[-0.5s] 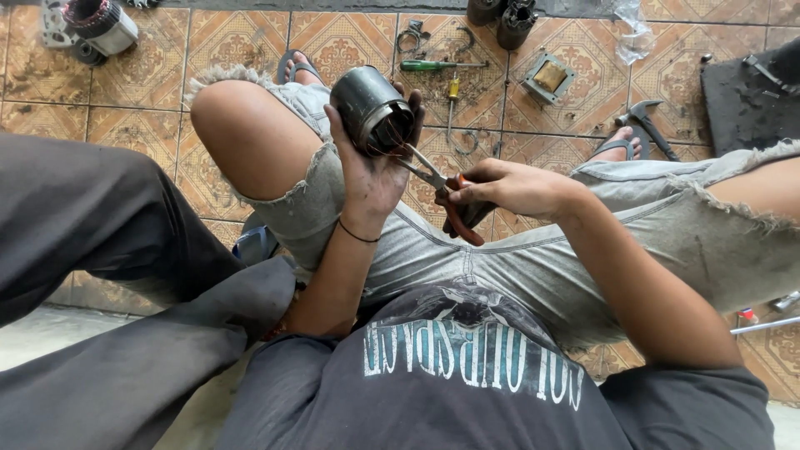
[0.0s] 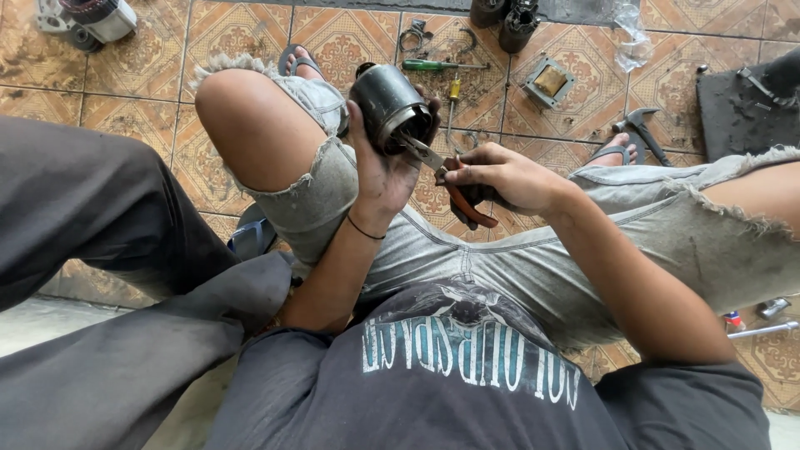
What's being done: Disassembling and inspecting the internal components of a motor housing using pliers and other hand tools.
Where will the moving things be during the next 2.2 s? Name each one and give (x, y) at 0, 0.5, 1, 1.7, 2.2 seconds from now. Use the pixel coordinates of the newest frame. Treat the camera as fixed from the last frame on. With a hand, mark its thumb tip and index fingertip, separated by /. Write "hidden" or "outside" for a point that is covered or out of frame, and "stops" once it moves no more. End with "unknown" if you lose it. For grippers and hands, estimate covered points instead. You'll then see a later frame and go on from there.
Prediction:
black cylindrical motor housing: (390, 109) (411, 116) (401, 125) (429, 153) (447, 160)
red-handled long-nose pliers: (450, 175) (443, 161) (439, 187) (523, 155) (507, 167)
left hand: (347, 102)/(405, 94) (371, 106)/(440, 104) (368, 112)/(403, 95) (458, 184)/(423, 113) (473, 189)/(445, 128)
right hand: (458, 175)/(456, 191) (441, 156)/(437, 169) (453, 181)/(452, 204) (531, 184)/(530, 178) (507, 185)/(518, 174)

